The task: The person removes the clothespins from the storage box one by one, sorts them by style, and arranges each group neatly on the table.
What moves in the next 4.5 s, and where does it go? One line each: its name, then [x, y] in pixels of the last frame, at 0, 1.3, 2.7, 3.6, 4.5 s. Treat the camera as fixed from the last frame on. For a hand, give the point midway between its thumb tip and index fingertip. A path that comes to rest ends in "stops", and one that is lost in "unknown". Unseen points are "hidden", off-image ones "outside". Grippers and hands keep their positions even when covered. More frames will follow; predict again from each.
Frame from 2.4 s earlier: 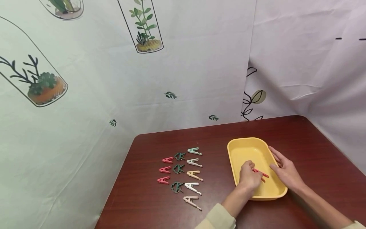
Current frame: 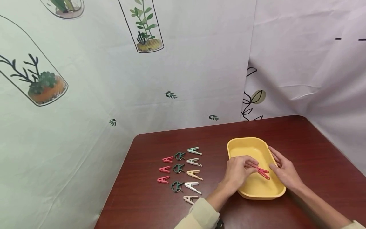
red plastic clothespin: [262, 172] [195, 168] [163, 192] stops
left hand: [259, 169] [187, 169] [153, 193] [149, 190] unknown

